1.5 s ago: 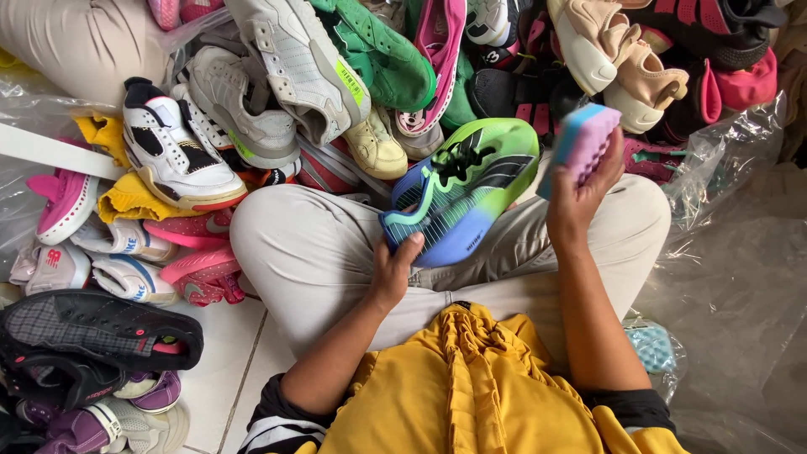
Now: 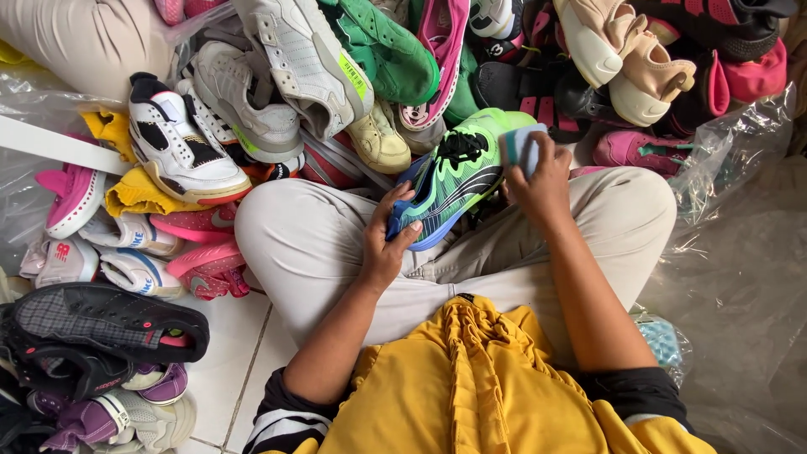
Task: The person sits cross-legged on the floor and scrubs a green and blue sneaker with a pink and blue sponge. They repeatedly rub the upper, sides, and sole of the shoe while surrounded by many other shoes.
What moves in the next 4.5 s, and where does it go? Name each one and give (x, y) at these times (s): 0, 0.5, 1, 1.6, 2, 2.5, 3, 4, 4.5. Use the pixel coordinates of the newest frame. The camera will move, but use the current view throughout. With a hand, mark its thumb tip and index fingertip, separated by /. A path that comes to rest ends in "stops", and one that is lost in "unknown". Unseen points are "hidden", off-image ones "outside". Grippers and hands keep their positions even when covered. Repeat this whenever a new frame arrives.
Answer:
green and blue sneaker: (459, 177) (458, 181) (457, 190) (461, 189) (458, 192) (454, 193) (449, 176) (443, 173) (466, 183)
pink and blue sponge: (523, 149) (513, 145) (510, 140) (518, 113) (487, 145) (491, 111) (524, 118) (506, 114) (455, 162)
left hand: (420, 221)/(413, 192) (433, 235)/(416, 189) (426, 242)/(451, 232) (434, 244)/(454, 235) (434, 247)/(457, 233) (433, 246)/(452, 227) (427, 214)/(404, 181) (413, 207)/(392, 186) (435, 238)/(453, 227)
right hand: (515, 169)/(531, 137) (507, 149)/(530, 122) (508, 162)/(524, 120) (513, 130)/(525, 93) (486, 174)/(500, 126) (489, 133)/(495, 94) (519, 133)/(549, 93) (503, 120)/(519, 95) (452, 186)/(452, 150)

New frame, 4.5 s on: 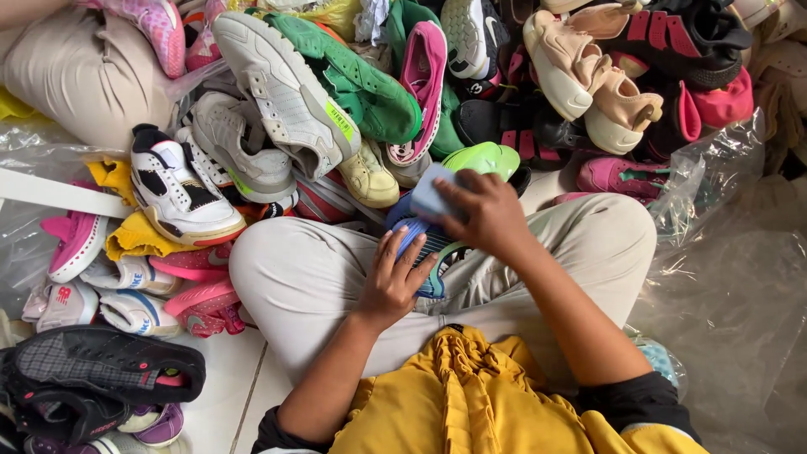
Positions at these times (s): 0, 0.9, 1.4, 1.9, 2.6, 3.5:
green and blue sneaker: (448, 214) (442, 209) (436, 209) (430, 209) (425, 207) (420, 232)
pink and blue sponge: (436, 194) (508, 144) (438, 204) (499, 154) (475, 153) (493, 159)
left hand: (420, 268)/(437, 256) (423, 264)/(411, 234) (407, 249)/(382, 220) (408, 247)/(383, 219) (404, 247)/(382, 224) (408, 258)/(394, 236)
right hand: (435, 218)/(434, 183) (503, 152)/(526, 129) (441, 234)/(447, 188) (493, 163)/(515, 142) (471, 168)/(486, 139) (489, 164)/(503, 145)

